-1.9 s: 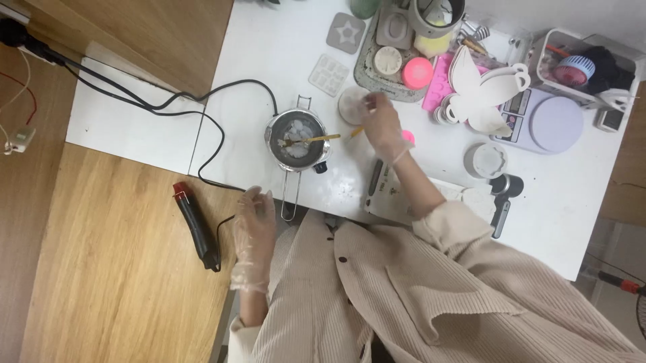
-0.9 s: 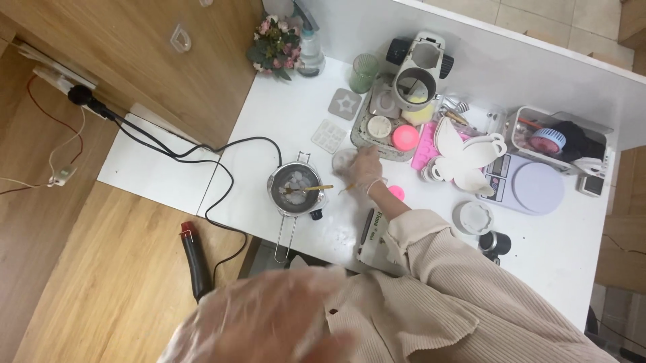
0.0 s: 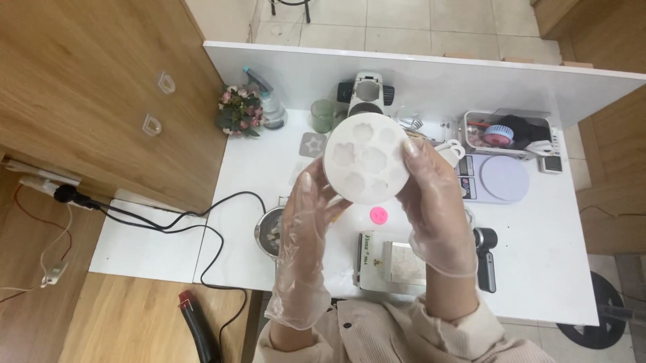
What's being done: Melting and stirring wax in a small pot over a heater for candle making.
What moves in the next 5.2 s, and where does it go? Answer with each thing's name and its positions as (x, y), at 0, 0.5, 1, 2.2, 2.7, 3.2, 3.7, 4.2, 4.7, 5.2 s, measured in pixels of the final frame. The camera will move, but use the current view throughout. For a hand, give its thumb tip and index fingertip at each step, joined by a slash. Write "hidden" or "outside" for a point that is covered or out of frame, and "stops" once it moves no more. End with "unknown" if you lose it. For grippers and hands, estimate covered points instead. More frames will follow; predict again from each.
round white silicone flower mold: (367, 158) (401, 175) (380, 183) (359, 208) (349, 259) (341, 264) (334, 268) (328, 268) (311, 267) (313, 265)
left hand: (303, 176)/(327, 156) (393, 183)/(382, 160) (382, 187)/(366, 171) (353, 187)/(346, 181) (337, 244)/(339, 243) (326, 261)/(329, 270) (306, 260)/(317, 263) (309, 270)/(312, 265) (302, 265)/(303, 264) (304, 264)/(304, 265)
right hand: (409, 146)/(384, 145) (452, 178)/(438, 174) (420, 182)/(415, 181) (392, 192)/(388, 194) (358, 236)/(356, 242) (354, 254)/(348, 245) (353, 253)/(344, 258) (346, 272)/(338, 259) (468, 214)/(481, 199) (435, 233)/(474, 213)

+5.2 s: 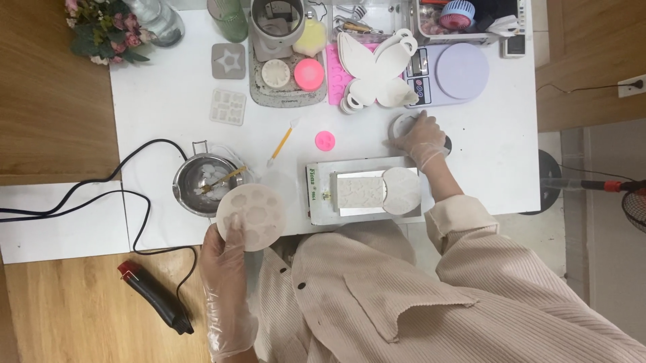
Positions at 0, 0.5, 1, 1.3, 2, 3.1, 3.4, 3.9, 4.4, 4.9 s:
round white silicone flower mold: (250, 216) (248, 217) (230, 230) (199, 246) (201, 224) (246, 126) (312, 160) (342, 167) (337, 176) (329, 178)
translucent cup-shaped silicone mold: (406, 129) (403, 130) (350, 128) (206, 96) (141, 50) (184, 71) stops
left hand: (238, 219)/(241, 217) (233, 219)/(237, 214) (213, 236)/(223, 231) (177, 258)/(185, 245) (167, 244)/(184, 234) (150, 93)/(210, 92) (268, 120)/(291, 125) (311, 131)/(322, 140) (298, 137)/(313, 154) (294, 139)/(306, 158)
right hand: (386, 145)/(425, 114) (390, 143)/(420, 120) (348, 142)/(374, 97) (224, 119)/(222, 63) (162, 83)/(159, 27) (304, 97)/(288, 50) (347, 127)/(341, 100) (369, 114)/(357, 121) (367, 114)/(350, 126) (359, 117)/(344, 125)

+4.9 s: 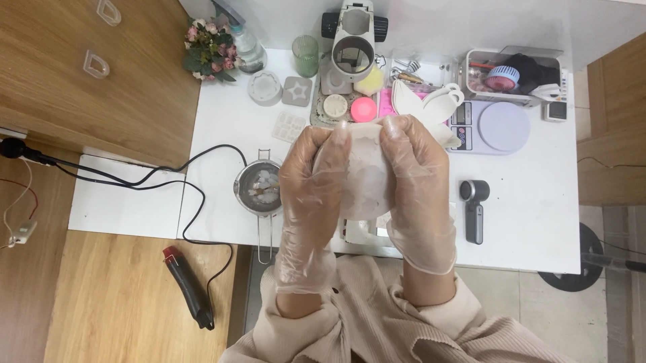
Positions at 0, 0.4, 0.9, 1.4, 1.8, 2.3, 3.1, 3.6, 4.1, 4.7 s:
round white silicone flower mold: (361, 170) (362, 163) (360, 148) (358, 145) (362, 144) (361, 144) (349, 146) (336, 150) (271, 190) (253, 212)
left hand: (341, 134)/(347, 152) (326, 134)/(331, 157) (319, 135)/(333, 150) (308, 132)/(324, 155) (310, 134)/(329, 130) (309, 132)/(329, 130) (299, 134)/(312, 156) (284, 142)/(299, 159) (236, 179)/(247, 203) (219, 199)/(242, 203)
right hand: (393, 126)/(380, 132) (372, 128)/(358, 122) (351, 138)/(357, 110) (346, 135)/(355, 106) (349, 131)/(361, 104) (379, 115)/(366, 102) (343, 157)/(347, 103) (330, 159)/(339, 115) (264, 183)/(265, 148) (247, 204)/(242, 185)

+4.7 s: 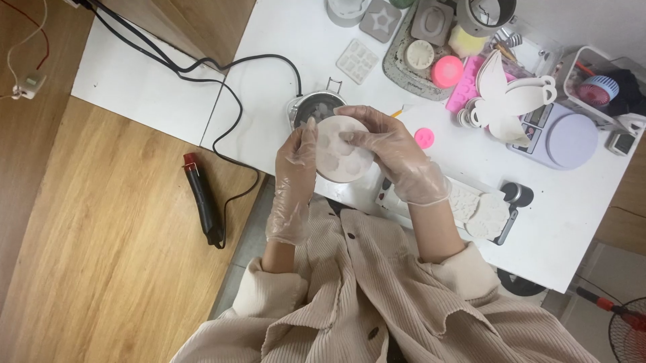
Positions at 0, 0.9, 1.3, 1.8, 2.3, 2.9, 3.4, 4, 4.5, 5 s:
round white silicone flower mold: (343, 148) (346, 157) (339, 155) (340, 156) (333, 159) (327, 150) (330, 151) (395, 125) (347, 45) (340, 36)
square white multi-cavity mold: (357, 61) (357, 61) (357, 61) (357, 61) (357, 61) (357, 61) (357, 61) (357, 61) (358, 51) (359, 42)
left hand: (311, 122)/(327, 134) (319, 131)/(328, 137) (313, 130)/(321, 138) (315, 131)/(321, 139) (311, 134)/(319, 145) (329, 150)/(318, 151) (305, 134)/(319, 145) (352, 146)/(357, 155) (308, 173)/(320, 176) (303, 183)/(313, 186)
right hand: (346, 138)/(340, 114) (340, 131)/(336, 129) (335, 134)/(330, 128) (333, 131)/(330, 128) (333, 122)/(332, 126) (348, 110)/(337, 116) (349, 136)/(344, 119) (417, 120)/(405, 115) (362, 38)/(354, 38) (363, 53)/(370, 22)

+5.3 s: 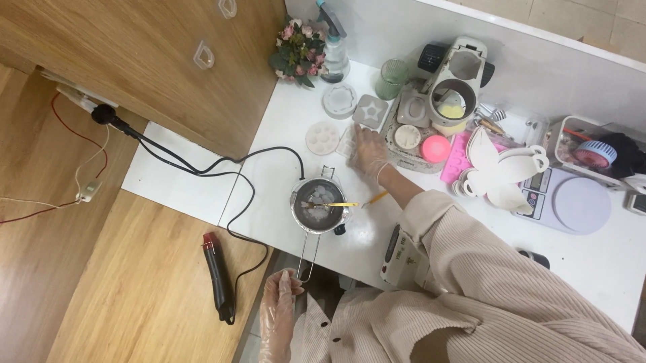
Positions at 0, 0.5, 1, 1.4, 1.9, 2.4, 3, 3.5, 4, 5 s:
square white multi-cavity mold: (348, 141) (351, 141) (357, 153) stops
gold stirring spoon: (331, 205) (331, 205) (331, 205) (331, 205) (331, 205) (331, 205) (342, 209) (354, 213) (357, 218) (346, 211)
small steel melting pot with wire handle: (319, 205) (319, 205) (319, 205) (319, 205) (319, 205) (319, 205) (329, 214) (328, 217) stops
left hand: (282, 273)/(296, 275) (286, 272)/(296, 272) (281, 275)/(289, 273) (283, 272)/(289, 270) (290, 253)/(296, 248) (302, 261)/(309, 258) (308, 263)/(316, 263) (308, 263)/(314, 271) stops
right hand: (350, 163)/(359, 122) (344, 155)/(347, 121) (327, 148)/(314, 147) (340, 149)/(325, 142) (473, 209)/(476, 193) (378, 233)/(380, 225) (325, 223)/(323, 220) (331, 229)/(331, 226) (324, 235)/(326, 229) (307, 233)/(310, 230)

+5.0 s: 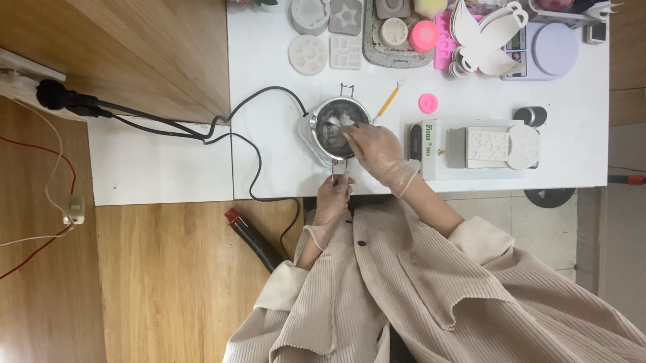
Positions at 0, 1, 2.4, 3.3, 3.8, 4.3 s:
small steel melting pot with wire handle: (342, 128) (341, 132) (363, 117) stops
left hand: (347, 174)/(352, 183) (341, 173)/(342, 185) (339, 175)/(304, 173) unknown
right hand: (347, 139)/(346, 136) (369, 124)/(368, 121) (361, 128)/(347, 128) (376, 128)/(365, 123) (381, 140)/(367, 127) (370, 141)/(362, 136)

